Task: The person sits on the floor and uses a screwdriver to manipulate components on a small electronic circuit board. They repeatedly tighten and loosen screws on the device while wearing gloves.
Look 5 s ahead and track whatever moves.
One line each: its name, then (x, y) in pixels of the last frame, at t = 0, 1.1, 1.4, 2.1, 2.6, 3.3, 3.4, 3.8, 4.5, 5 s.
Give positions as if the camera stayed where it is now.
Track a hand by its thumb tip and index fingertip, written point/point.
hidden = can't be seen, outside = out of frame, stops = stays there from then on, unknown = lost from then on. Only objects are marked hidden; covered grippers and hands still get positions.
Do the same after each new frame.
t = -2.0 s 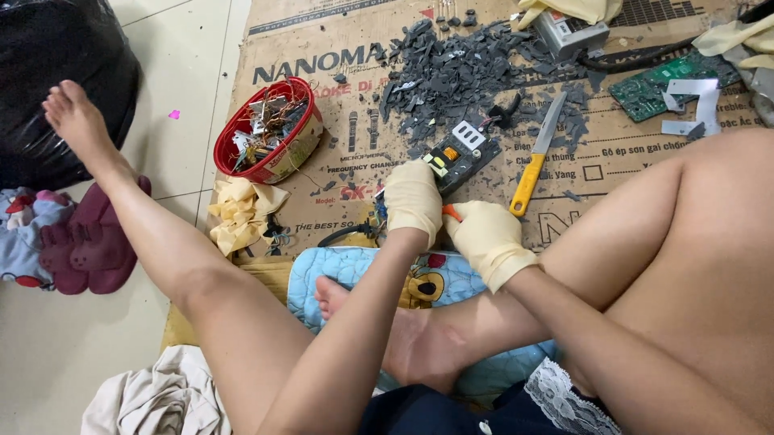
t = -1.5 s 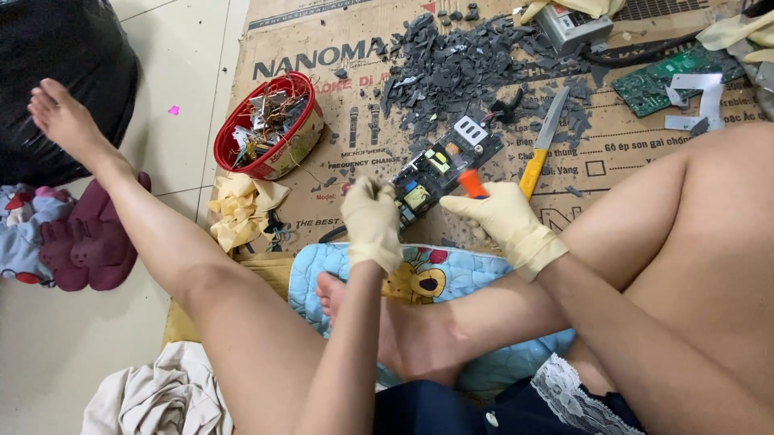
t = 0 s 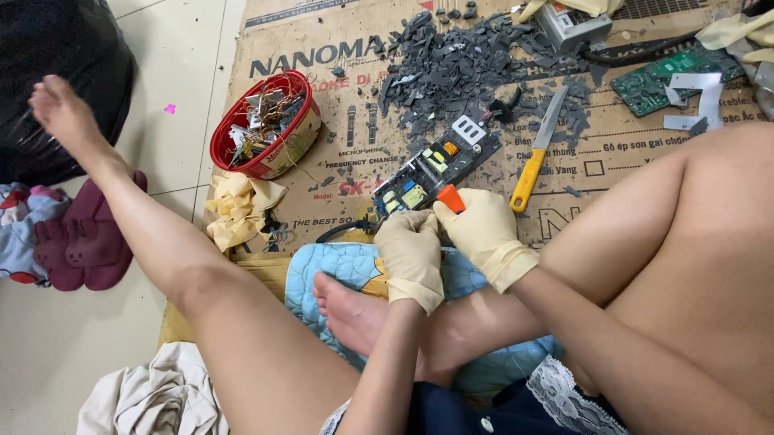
orange and blue screwdriver: (451, 198) (487, 175) (462, 185) (458, 185) (461, 186) (475, 178) (479, 175) (493, 178) (492, 178) (516, 160)
left hand: (428, 218)/(433, 216) (428, 211)/(428, 213) (437, 216)/(443, 220) (439, 210)/(449, 223) (440, 206)/(448, 213) (444, 181)/(451, 204) (445, 187)/(454, 197) (455, 174)/(472, 204) (452, 174)/(467, 195) (381, 169)/(362, 151)
right hand: (438, 203)/(451, 210) (462, 183)/(466, 196) (443, 197)/(448, 200) (443, 194)/(455, 194) (443, 192)/(451, 192) (452, 173)/(460, 190) (457, 173)/(462, 192) (464, 168)/(471, 188) (471, 174)/(471, 194) (488, 157)/(495, 160)

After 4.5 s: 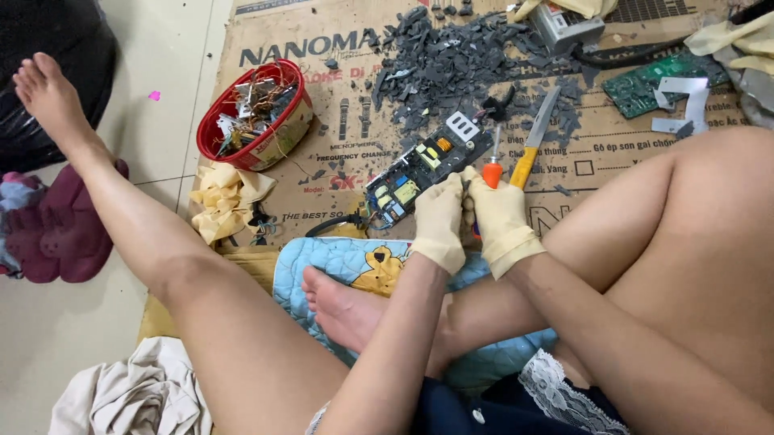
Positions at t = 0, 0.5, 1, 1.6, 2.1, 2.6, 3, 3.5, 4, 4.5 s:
orange and blue screwdriver: (492, 175) (516, 158) (458, 202) (448, 202) (436, 185) (444, 198) (434, 202) (428, 210) (427, 210) (439, 202)
left hand: (452, 170)/(467, 191) (383, 162)/(364, 145) (412, 196)/(374, 158) (417, 202)/(394, 166) (416, 195)/(392, 158) stops
right hand: (471, 171)/(470, 191) (489, 154)/(495, 157) (450, 210)/(448, 188) (448, 196)/(448, 199) (434, 171)/(427, 187) (439, 205)/(442, 189) (433, 205)/(436, 208) (428, 218)/(436, 209) (421, 215)/(429, 205) (433, 212)/(441, 212)

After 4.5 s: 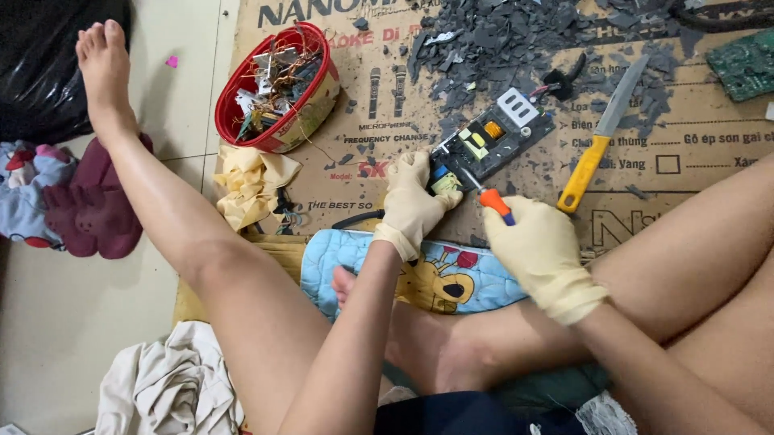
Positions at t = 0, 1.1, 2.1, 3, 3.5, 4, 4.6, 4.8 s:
orange and blue screwdriver: (492, 201) (481, 198) (482, 196) (481, 190) (497, 195) (491, 199) stops
black circuit board with yellow components: (472, 152) (473, 151) (475, 152) (473, 149) (479, 157) (482, 159) stops
left hand: (460, 190)/(432, 140) (458, 194)/(435, 148) (462, 194)/(437, 149) (461, 194)/(434, 153) (462, 197)/(441, 142) (465, 206)/(446, 154) (461, 212)/(445, 159) (456, 214)/(448, 158)
right hand: (484, 215)/(494, 211) (480, 205)/(482, 216) (478, 206)/(502, 214) (478, 199)/(496, 194) (500, 216)/(521, 211) (494, 213)/(518, 206) (488, 218)/(504, 221) (483, 215)/(516, 220)

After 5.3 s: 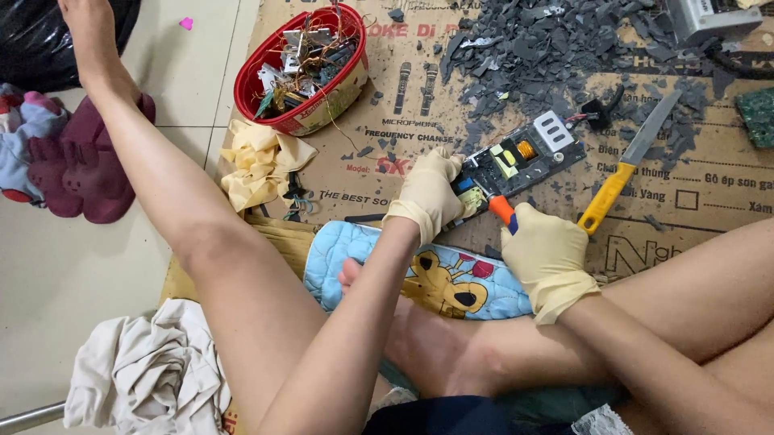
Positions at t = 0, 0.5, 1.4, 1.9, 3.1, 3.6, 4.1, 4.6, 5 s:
orange and blue screwdriver: (501, 208) (505, 206) (532, 186) (530, 204) (494, 226) (483, 213) (469, 208) (492, 192) (508, 187)
black circuit board with yellow components: (501, 169) (505, 166) (510, 164) (497, 173) (493, 165) (489, 168) (483, 170) stops
left hand: (476, 219)/(461, 165) (473, 221)/(460, 160) (486, 206)/(467, 149) (423, 231)/(406, 210) (466, 228)/(434, 170) (434, 182)/(433, 168) (432, 177)/(428, 177) stops
right hand: (503, 228)/(525, 229) (508, 226)/(517, 223) (522, 213)/(529, 210) (529, 212)/(539, 231) (504, 244)/(493, 203) (495, 221)/(500, 204) (479, 204)/(501, 211) (502, 203)/(504, 185) (517, 199)/(516, 175)

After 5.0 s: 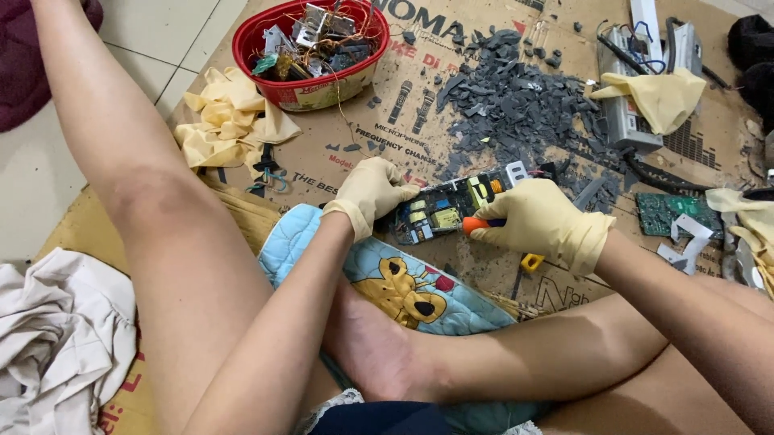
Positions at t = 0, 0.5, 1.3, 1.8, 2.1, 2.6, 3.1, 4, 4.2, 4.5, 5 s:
orange and blue screwdriver: (475, 225) (442, 239) (531, 246) (539, 254) (538, 259) (531, 258) (488, 275) (494, 251) (494, 268) (496, 269) (520, 256)
left hand: (415, 193)/(407, 196) (418, 198)/(405, 193) (414, 194)/(404, 197) (413, 192)/(403, 196) (415, 191)/(404, 197) (414, 192)/(403, 195) (413, 195)/(406, 194) (442, 239)/(413, 198) (447, 241)/(416, 199) (452, 226)/(424, 197) (453, 226)/(431, 191)
right hand: (482, 237)/(483, 217) (442, 257)/(446, 236) (528, 250)/(537, 186) (522, 277)/(552, 188) (519, 288)/(542, 203) (508, 291)/(512, 245) (486, 295)/(487, 271) (483, 266)/(502, 283) (485, 286)/(495, 311) (486, 287)/(497, 310) (499, 271)/(508, 288)

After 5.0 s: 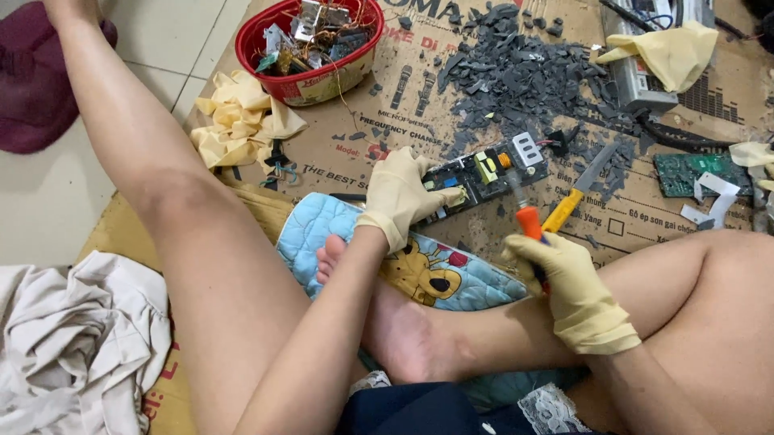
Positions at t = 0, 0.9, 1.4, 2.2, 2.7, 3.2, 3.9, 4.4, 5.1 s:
orange and blue screwdriver: (528, 222) (572, 230) (572, 231) (563, 235) (532, 213) (516, 226) (545, 185) (537, 181) (524, 178)
black circuit board with yellow components: (474, 176) (494, 187) (494, 187) (494, 187) (494, 187) (482, 179) (477, 167) (481, 162) (482, 157)
left hand: (458, 200)/(435, 169) (558, 269)/(545, 249) (556, 270)/(539, 254) (543, 273)/(548, 240) (470, 223)/(452, 155) (458, 219)/(443, 164) (472, 195)/(458, 153) (471, 206)/(457, 152) (472, 206)/(460, 149)
right hand: (508, 240)/(519, 256) (575, 228)/(571, 284) (575, 225)/(562, 279) (566, 220)/(545, 259) (523, 205)/(516, 231) (514, 229)/(518, 246) (547, 190)/(569, 202) (535, 179)/(554, 194) (522, 181)/(552, 185)

